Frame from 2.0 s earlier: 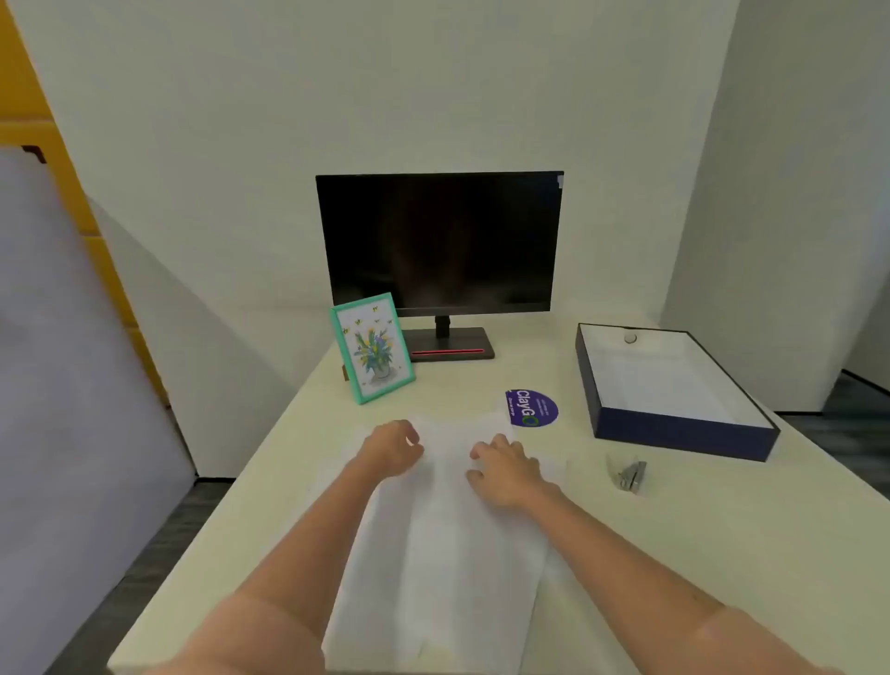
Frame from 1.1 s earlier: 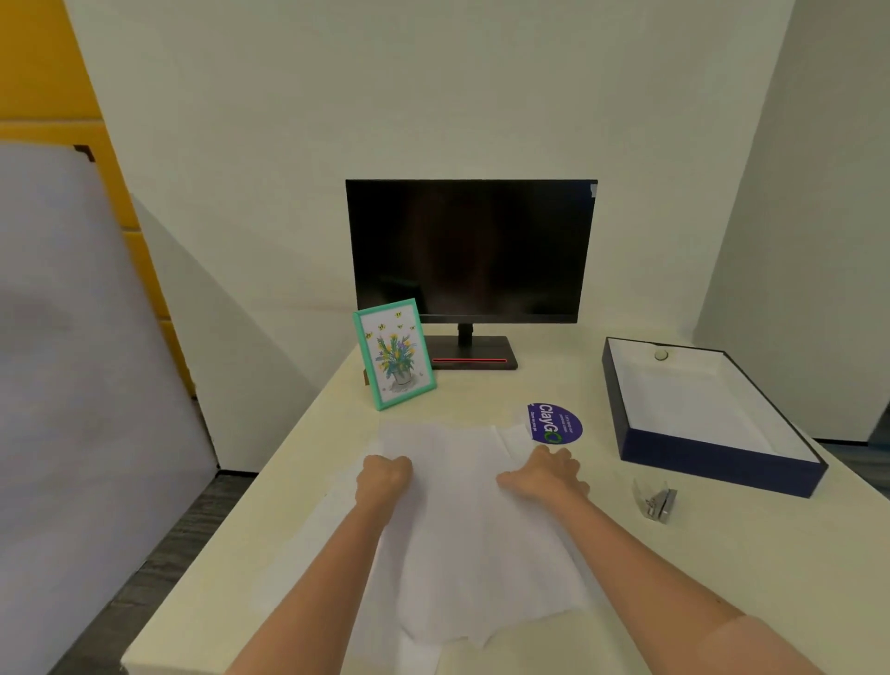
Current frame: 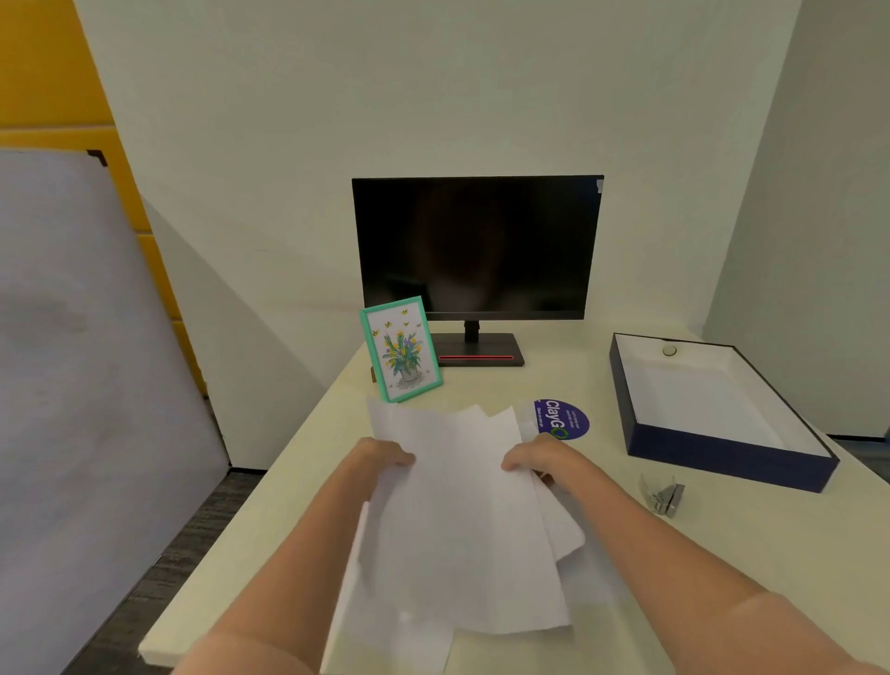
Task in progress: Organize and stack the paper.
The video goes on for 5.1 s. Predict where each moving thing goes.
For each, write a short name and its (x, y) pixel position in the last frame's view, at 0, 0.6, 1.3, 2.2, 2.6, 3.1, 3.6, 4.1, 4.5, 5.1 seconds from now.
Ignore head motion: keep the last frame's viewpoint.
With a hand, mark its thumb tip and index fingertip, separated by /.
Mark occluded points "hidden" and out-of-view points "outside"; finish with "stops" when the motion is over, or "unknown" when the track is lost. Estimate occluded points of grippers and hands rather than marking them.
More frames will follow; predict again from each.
stack of white paper: (462, 518) (440, 534) (432, 536) (468, 511) (475, 515) (461, 494) (459, 438) (452, 415) (451, 432) (448, 435)
left hand: (423, 467)/(396, 463) (382, 478)/(371, 470) (387, 466)/(364, 452) (399, 474)/(396, 473) (413, 463)/(402, 463) (408, 436)/(402, 433) (390, 357)/(377, 345) (388, 355)/(349, 313) (384, 340)/(372, 288) (389, 345)/(373, 331)
right hand: (504, 468)/(523, 464) (473, 489)/(490, 481) (476, 483)/(495, 478) (563, 463)/(577, 466) (537, 466)/(543, 469) (518, 470)/(521, 461) (513, 390)/(514, 359) (518, 354)/(535, 325) (520, 328)/(505, 284) (524, 332)/(507, 294)

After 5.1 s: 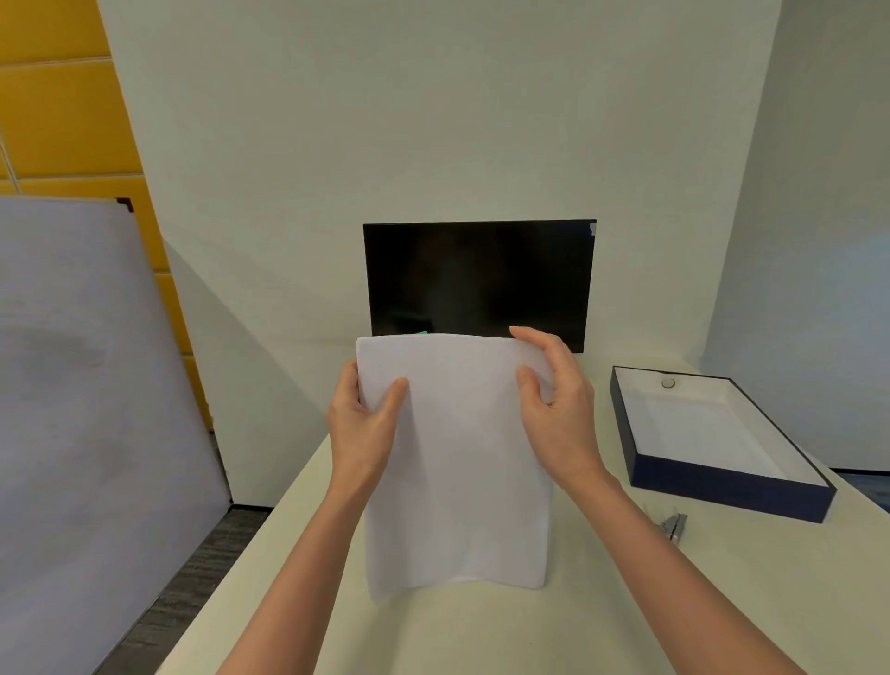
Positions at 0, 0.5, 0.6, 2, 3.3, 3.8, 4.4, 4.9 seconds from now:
stack of white paper: (458, 462) (452, 460) (450, 461) (455, 474) (457, 528) (451, 532) (447, 466) (442, 427)
left hand: (402, 378)/(388, 365) (384, 368)/(376, 332) (384, 366)/(355, 326) (364, 418)/(360, 402) (391, 492)/(377, 493) (394, 491)/(384, 494) (412, 409)/(414, 411) (390, 391)/(380, 374)
right hand: (526, 366)/(510, 332) (520, 371)/(500, 331) (523, 371)/(502, 332) (540, 427)/(534, 407) (502, 492)/(510, 490) (512, 493)/(507, 492) (493, 438)/(514, 429) (497, 398)/(494, 375)

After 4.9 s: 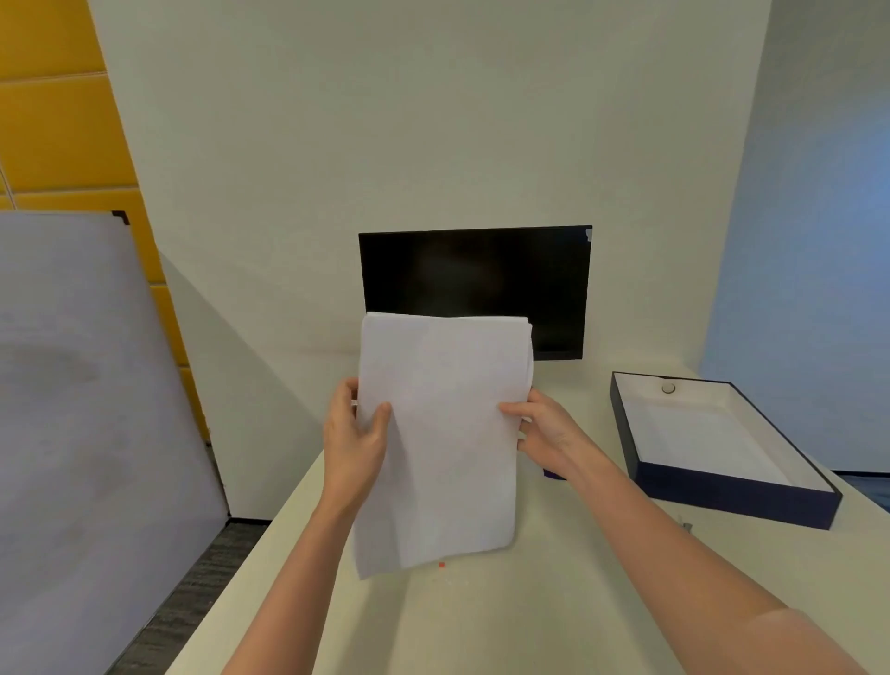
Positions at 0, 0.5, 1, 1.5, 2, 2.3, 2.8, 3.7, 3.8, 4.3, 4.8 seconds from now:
stack of white paper: (441, 438) (438, 420) (462, 461) (459, 459) (461, 469) (456, 466) (495, 440) (472, 516) (474, 516) (472, 520) (473, 497)
left hand: (387, 403)/(376, 385) (377, 392)/(369, 385) (391, 407)/(383, 390) (394, 387)/(353, 319) (393, 393)/(379, 346) (398, 420)/(371, 385) (477, 362)/(475, 352) (366, 467)/(371, 431) (361, 464)/(360, 426) (335, 444)/(344, 446) (388, 452)/(389, 439)
right hand: (496, 408)/(492, 384) (492, 390)/(493, 372) (520, 408)/(520, 382) (525, 374)/(548, 299) (520, 381)/(507, 335) (527, 383)/(512, 341) (538, 362)/(526, 353) (582, 446)/(572, 399) (589, 444)/(563, 415) (591, 439)/(567, 434) (569, 441)/(551, 415)

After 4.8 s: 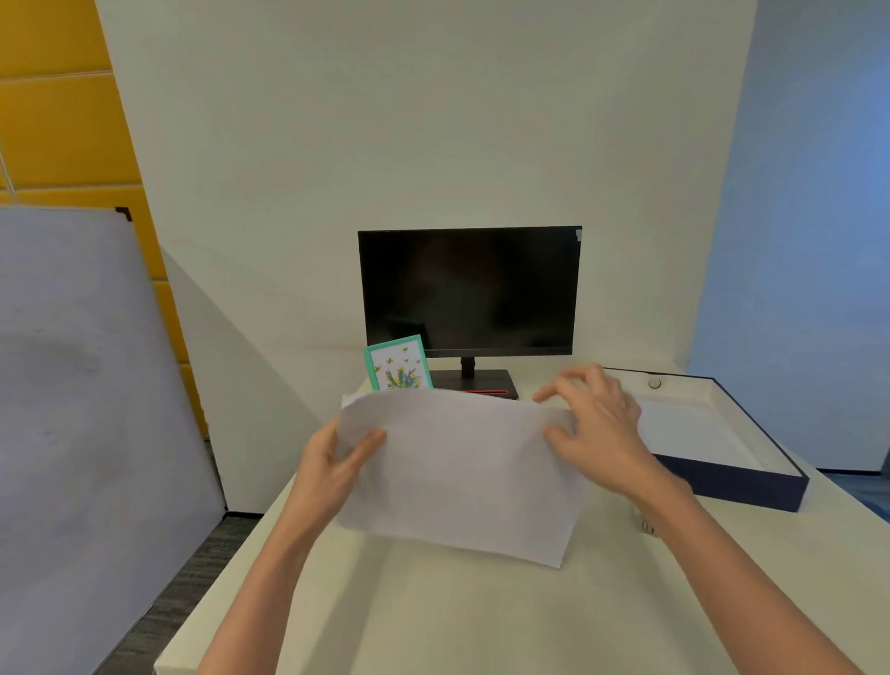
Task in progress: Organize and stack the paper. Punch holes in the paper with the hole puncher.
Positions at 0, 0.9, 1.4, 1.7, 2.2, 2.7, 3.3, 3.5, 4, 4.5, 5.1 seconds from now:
stack of white paper: (462, 472) (451, 473) (446, 472) (446, 471) (455, 493) (459, 566) (464, 577) (463, 575) (464, 575) (466, 572) (468, 559)
small metal hole puncher: (644, 523) (644, 523) (644, 523) (644, 523) (644, 523) (644, 523) (644, 523) (644, 523) (644, 523) (644, 523) (536, 437)
left hand: (383, 431)/(384, 419) (383, 375)/(364, 316) (372, 370)/(363, 348) (376, 379)/(366, 345) (371, 366)/(384, 335) (397, 473)/(408, 452) (392, 470)/(405, 459) (392, 468)/(404, 459) (393, 469)/(392, 449) (401, 468)/(396, 449) (400, 470)/(399, 449)
right hand: (551, 421)/(534, 398) (525, 383)/(554, 319) (533, 361)/(520, 344) (529, 360)/(519, 344) (523, 351)/(504, 330) (509, 467)/(495, 450) (510, 475)/(499, 455) (508, 471)/(497, 458) (520, 469)/(513, 454) (605, 479)/(618, 468) (529, 429)/(534, 428)

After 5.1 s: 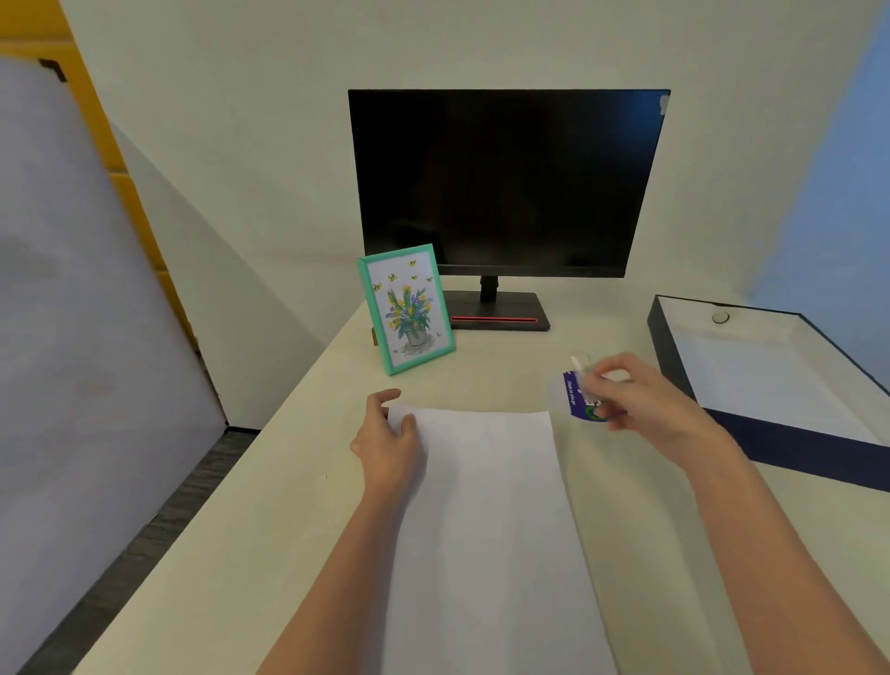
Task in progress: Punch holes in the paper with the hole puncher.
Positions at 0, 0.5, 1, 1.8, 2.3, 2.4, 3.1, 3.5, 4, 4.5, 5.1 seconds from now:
small metal hole puncher: (590, 391) (446, 376) (442, 384) (425, 392) (428, 402) (430, 407) (416, 407) stops
right hand: (581, 380)/(588, 378) (438, 355)/(436, 366) (414, 360)/(422, 362) (404, 371)/(408, 375) (415, 391)/(408, 379) (415, 392)/(409, 386) (401, 388)/(409, 396) stops

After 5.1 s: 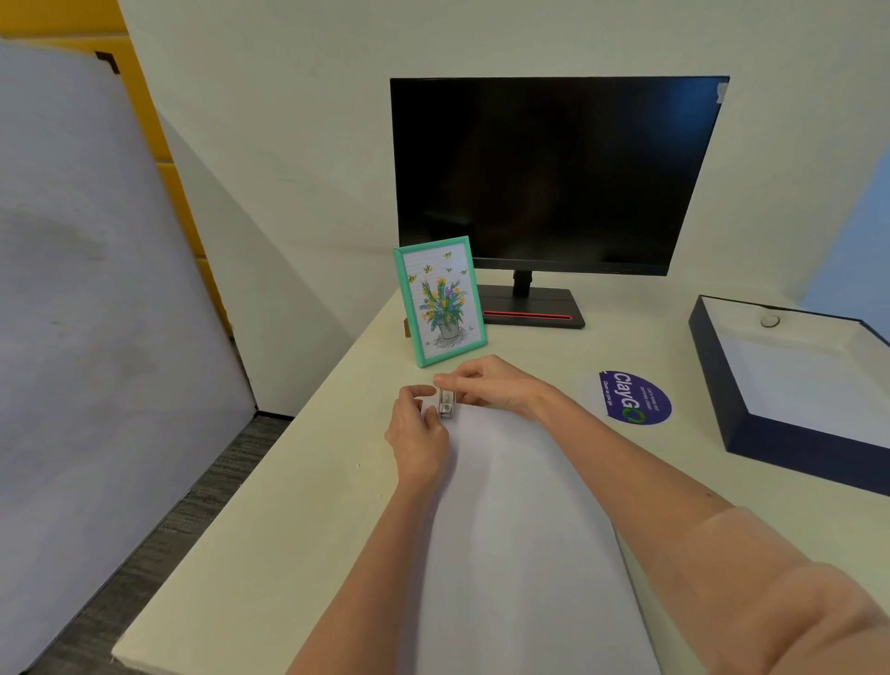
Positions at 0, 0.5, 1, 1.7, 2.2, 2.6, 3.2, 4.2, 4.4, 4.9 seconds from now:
small metal hole puncher: (445, 402) (446, 397) (472, 405) (503, 409) (500, 414) (501, 406) (501, 411) (543, 409) (555, 411) (560, 412)
right hand: (431, 382)/(440, 389) (432, 400)/(440, 387) (452, 398)/(464, 390) (487, 401)/(495, 395) (484, 401)/(498, 393) (484, 412)/(494, 394) (482, 403)/(498, 397) (527, 404)/(536, 398) (538, 410)/(545, 398) (547, 414)/(553, 402)

